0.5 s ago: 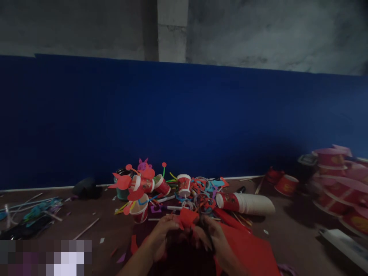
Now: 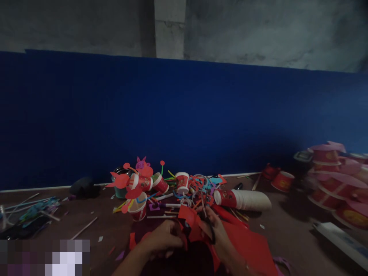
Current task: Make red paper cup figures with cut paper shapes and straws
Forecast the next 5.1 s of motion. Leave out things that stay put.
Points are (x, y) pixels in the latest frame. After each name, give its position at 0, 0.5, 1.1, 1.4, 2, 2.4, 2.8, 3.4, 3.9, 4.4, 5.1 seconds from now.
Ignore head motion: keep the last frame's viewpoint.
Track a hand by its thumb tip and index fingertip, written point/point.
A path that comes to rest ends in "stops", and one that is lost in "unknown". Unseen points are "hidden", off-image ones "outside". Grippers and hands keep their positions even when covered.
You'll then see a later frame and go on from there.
black-handled scissors: (207, 222) (197, 230) (198, 226) (194, 227) stops
red paper cutout: (189, 221) (188, 232) (181, 209) (180, 209) (180, 211) stops
right hand: (196, 221)/(197, 214) (189, 239)/(189, 227) (189, 226)/(187, 223) (185, 230)/(185, 233) (183, 232)/(184, 237) (183, 232)/(185, 237) (184, 232)/(186, 237) (183, 230)/(186, 238) stops

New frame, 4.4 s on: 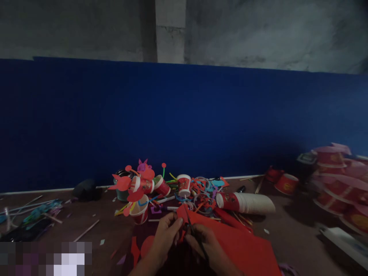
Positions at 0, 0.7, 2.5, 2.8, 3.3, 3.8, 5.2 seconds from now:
black-handled scissors: (193, 232) (194, 232) (205, 237) (199, 230) (192, 235) stops
red paper cutout: (182, 215) (182, 215) (189, 220) (185, 217) (181, 220) (182, 220) (182, 225)
left hand: (185, 216)/(181, 225) (183, 215)/(178, 225) (191, 229)/(185, 227) (183, 216)/(178, 223) (182, 216)/(176, 222) (183, 216)/(177, 224) (184, 219)/(178, 225)
right hand: (184, 236)/(189, 243) (183, 235)/(189, 243) (192, 225)/(195, 232) (189, 229)/(191, 234) (182, 244)/(185, 248) (181, 243)/(186, 246) (182, 242)/(187, 247)

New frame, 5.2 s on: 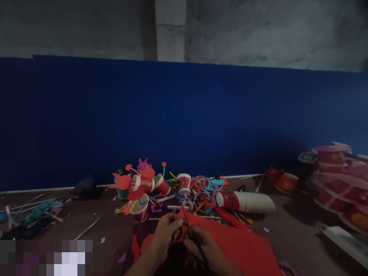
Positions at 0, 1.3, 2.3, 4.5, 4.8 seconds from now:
black-handled scissors: (192, 234) (194, 236) hidden hidden (201, 225)
red paper cutout: (182, 224) (181, 229) (181, 238) (161, 245) (162, 247)
left hand: (184, 218)/(178, 224) (183, 222)/(178, 225) (173, 250)/(179, 249) (158, 236)/(161, 229) (158, 235)/(161, 229)

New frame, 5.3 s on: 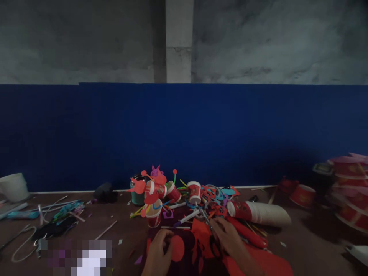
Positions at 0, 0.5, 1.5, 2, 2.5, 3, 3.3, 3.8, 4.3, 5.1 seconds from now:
red paper cup with yellow and blue straws: (194, 192) (194, 191) (170, 218) (175, 238) (179, 246) (181, 248) (177, 245) (161, 230) (170, 239) (169, 237)
left hand: (173, 240)/(175, 237) (172, 241)/(176, 238) (176, 224)/(171, 213) (185, 252)/(180, 220) (184, 267)/(182, 230) (184, 270)/(185, 234) (180, 260)/(177, 228) (165, 232)/(157, 216) (178, 250)/(170, 221) (173, 244)/(166, 218)
right hand: (210, 219)/(212, 229) (195, 194)/(199, 201) (181, 238)/(179, 224) (184, 234)/(178, 231) (186, 242)/(176, 239) (191, 241)/(182, 243) (186, 229)/(178, 218) (186, 239)/(184, 238) (178, 232)/(172, 225) (183, 221)/(181, 220)

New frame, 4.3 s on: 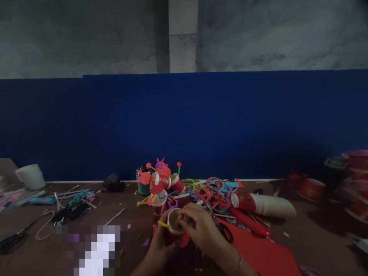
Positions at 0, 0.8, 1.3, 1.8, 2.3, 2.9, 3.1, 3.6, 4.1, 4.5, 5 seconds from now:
red paper cutout: (185, 240) (185, 240) hidden hidden hidden (199, 209) (202, 206) (192, 199) (193, 200) (194, 204) hidden
red paper cup with yellow and blue straws: (175, 226) (174, 224) (177, 224) (176, 230) (171, 227) (188, 235) stops
thin white tape roll: hidden hidden hidden hidden hidden hidden hidden hidden (214, 202) (210, 190) (198, 191)
left hand: (183, 236)/(175, 210) (177, 230)/(171, 208) unknown
right hand: (182, 221)/(176, 213) (187, 210)/(185, 210) (179, 237)/(173, 215) (179, 245)/(172, 223) (185, 242)/(175, 233) (205, 205)/(204, 209) (205, 202)/(202, 203) (215, 200)/(209, 201) (217, 205)/(214, 208) (211, 191)/(212, 196) (200, 197)/(197, 195)

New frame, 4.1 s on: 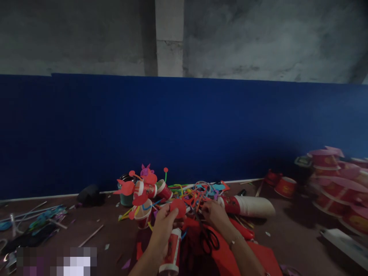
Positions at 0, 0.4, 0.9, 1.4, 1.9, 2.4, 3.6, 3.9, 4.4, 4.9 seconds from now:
thin white tape roll: (201, 207) (197, 195) (184, 198) (184, 198) (184, 201) (184, 202) (186, 200) (185, 202) hidden hidden
left hand: (180, 207)/(180, 207) (181, 210)/(183, 206) (180, 222)/(186, 197) (181, 213)/(187, 210) (179, 206)/(180, 210) (179, 208)/(181, 210) (175, 204)/(176, 212) (176, 210)/(179, 203) (166, 208)/(172, 201) (167, 229)/(175, 223)
right hand: (204, 210)/(201, 213) (197, 197)/(198, 201) (185, 205)/(183, 203) (184, 209)/(180, 206) (186, 208)/(184, 214) (188, 209)/(187, 215) (186, 207)/(183, 204) (186, 205)/(184, 209) (179, 235)/(175, 220) (187, 230)/(181, 221)

